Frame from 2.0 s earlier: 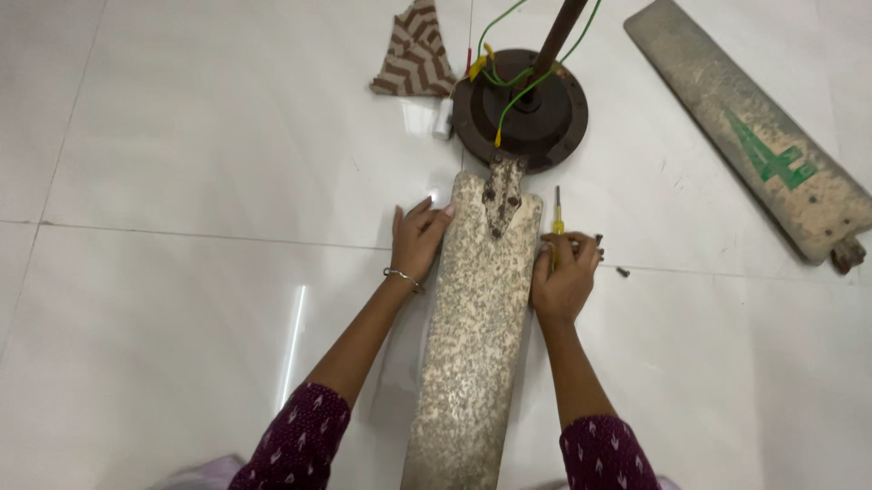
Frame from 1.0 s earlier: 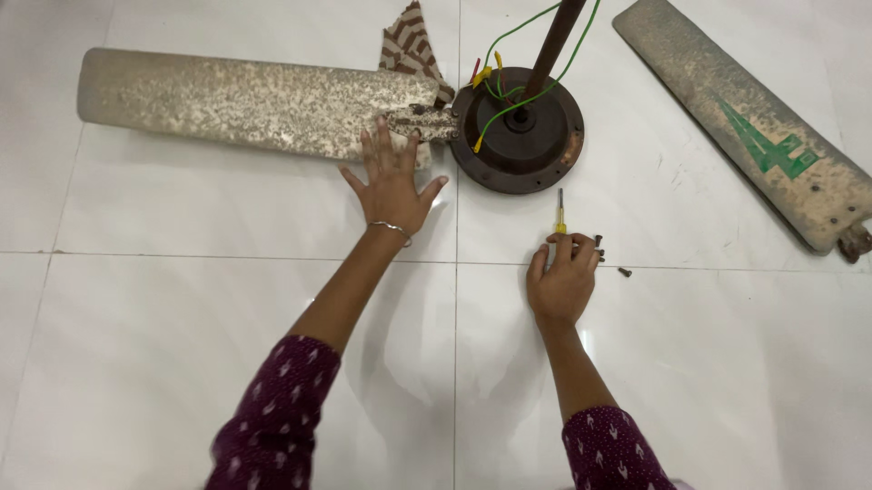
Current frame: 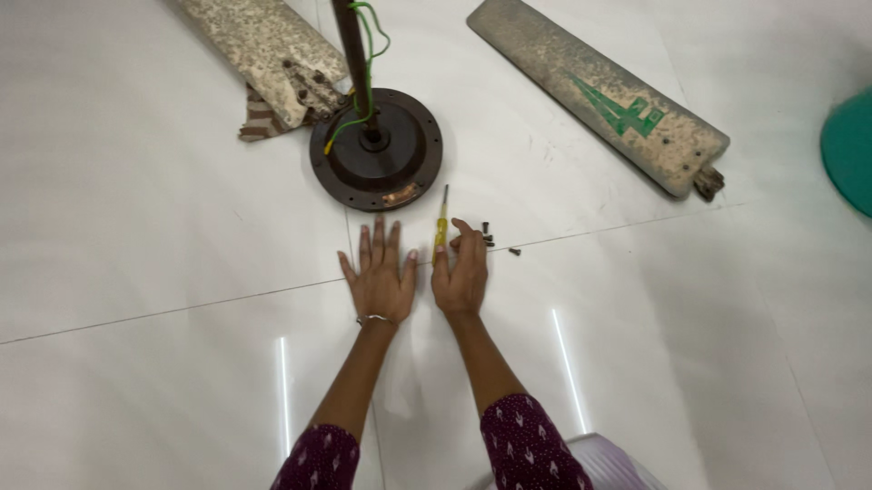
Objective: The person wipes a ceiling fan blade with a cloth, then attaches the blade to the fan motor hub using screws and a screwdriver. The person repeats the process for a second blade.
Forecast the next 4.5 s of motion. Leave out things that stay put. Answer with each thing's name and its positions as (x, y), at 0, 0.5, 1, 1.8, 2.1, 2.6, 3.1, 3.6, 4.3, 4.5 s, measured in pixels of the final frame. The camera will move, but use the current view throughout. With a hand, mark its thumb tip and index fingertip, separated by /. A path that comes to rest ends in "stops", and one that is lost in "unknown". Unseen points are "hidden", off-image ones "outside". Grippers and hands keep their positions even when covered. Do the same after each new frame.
grey worn fan blade: (599, 95) (599, 95) (616, 94) (664, 136) (597, 310) (374, 391) (361, 383) (373, 369) (374, 362) (375, 362)
dark brown fan motor hub with downrod: (376, 150) (376, 150) (376, 150) (376, 150) (376, 150) (395, 163) (391, 155) (384, 140) stops
yellow screwdriver: (441, 229) (441, 229) (441, 229) (441, 229) (441, 229) (441, 229) (441, 229) (468, 233) (447, 217) (447, 217)
left hand: (415, 254)/(395, 221) (416, 261)/(394, 226) (420, 260)/(397, 224) (389, 260)/(378, 225) (347, 250)/(355, 229) (365, 201)/(373, 212) (362, 199)/(371, 205) (365, 191)/(376, 200) (351, 185)/(365, 193) (355, 182)/(365, 196)
right hand: (445, 248)/(455, 222) (593, 173)/(623, 126) (647, 174)/(643, 160) (748, 140)/(745, 123) (653, 189)/(626, 163) (339, 318)/(352, 319) (370, 259)/(358, 248) (422, 167)/(459, 144) (414, 258)/(436, 246) (407, 242)/(415, 244)

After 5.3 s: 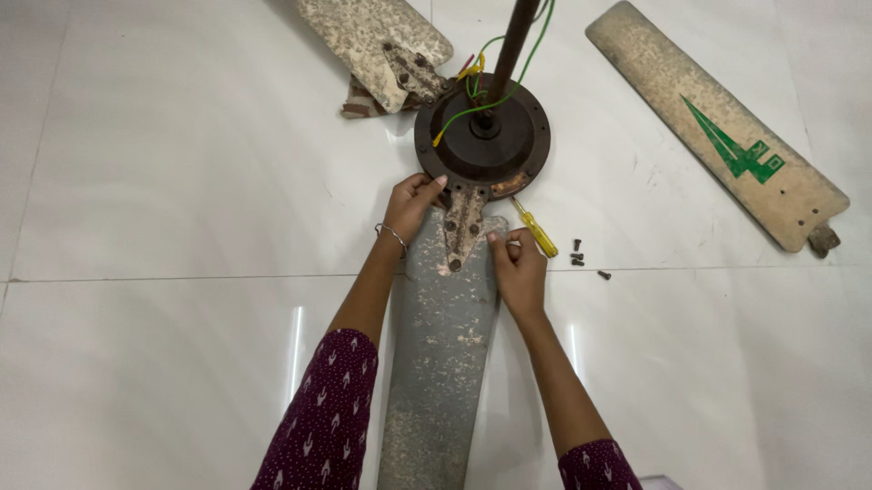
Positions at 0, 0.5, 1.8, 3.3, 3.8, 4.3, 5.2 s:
small dark screw: (604, 275) (604, 275) hidden hidden hidden hidden (483, 183)
left hand: (444, 182)/(442, 195) (440, 176)/(441, 188) (583, 244)/(584, 242) (554, 195)/(574, 183) (350, 218)/(368, 214) (376, 226)/(381, 215) (386, 216)/(380, 233)
right hand: (494, 240)/(500, 251) (589, 263)/(613, 248) (606, 256)/(607, 231) (604, 262)/(604, 237) (603, 264)/(601, 236) (607, 257)/(607, 238) (484, 187)/(485, 179)

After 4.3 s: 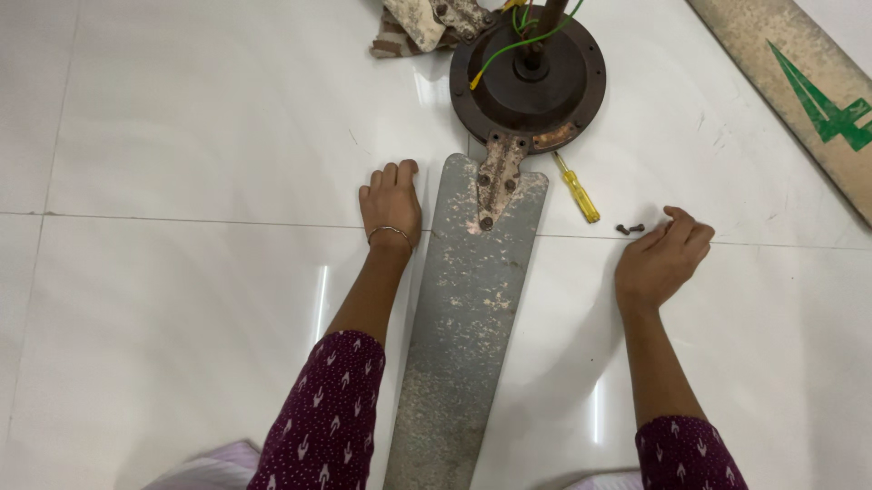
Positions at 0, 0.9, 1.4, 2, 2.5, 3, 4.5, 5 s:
small dark screw: hidden (523, 140) (493, 139) (499, 136) (507, 129) (510, 127) (515, 132) (512, 134)
left hand: (404, 184)/(411, 173) (415, 173)/(408, 192) (432, 181)/(407, 200) stops
right hand: (659, 233)/(662, 212) (527, 146)/(529, 136) (512, 144)/(500, 138) (511, 145)/(502, 140) (508, 135)/(510, 128) (513, 136)/(511, 124) (514, 134)/(525, 149) (508, 126)/(525, 143)

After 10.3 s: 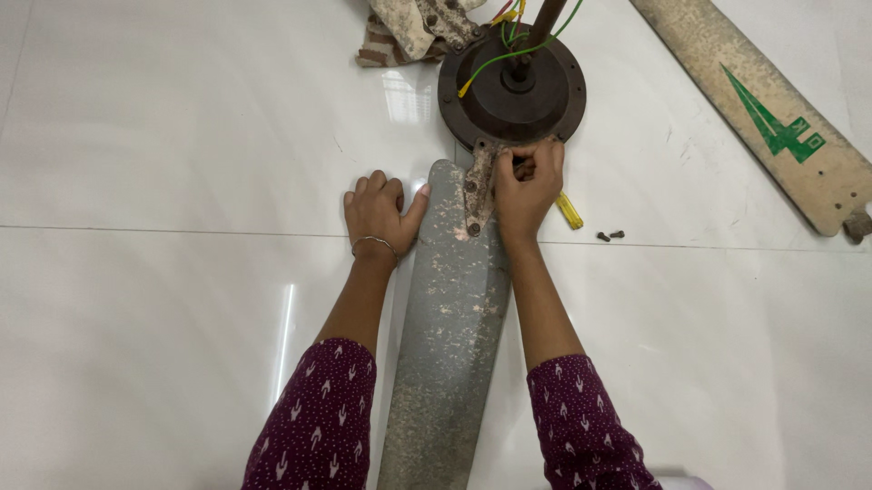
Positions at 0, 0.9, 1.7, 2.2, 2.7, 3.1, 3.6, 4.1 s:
small dark screw: hidden hidden hidden hidden hidden (455, 195) (492, 163) (494, 136)
left hand: (427, 188)/(401, 211) (426, 188)/(400, 214) (432, 193)/(402, 213) (410, 179)/(405, 201) (403, 167)/(417, 175) (437, 217)/(424, 177) (438, 207)/(425, 179) (442, 207)/(430, 179)
right hand: (508, 153)/(516, 159) (507, 156)/(510, 156) (438, 197)/(439, 194) (420, 215)/(429, 191) (419, 216)/(419, 200) (455, 196)/(459, 188) (495, 171)/(495, 154) (497, 144)/(496, 132)

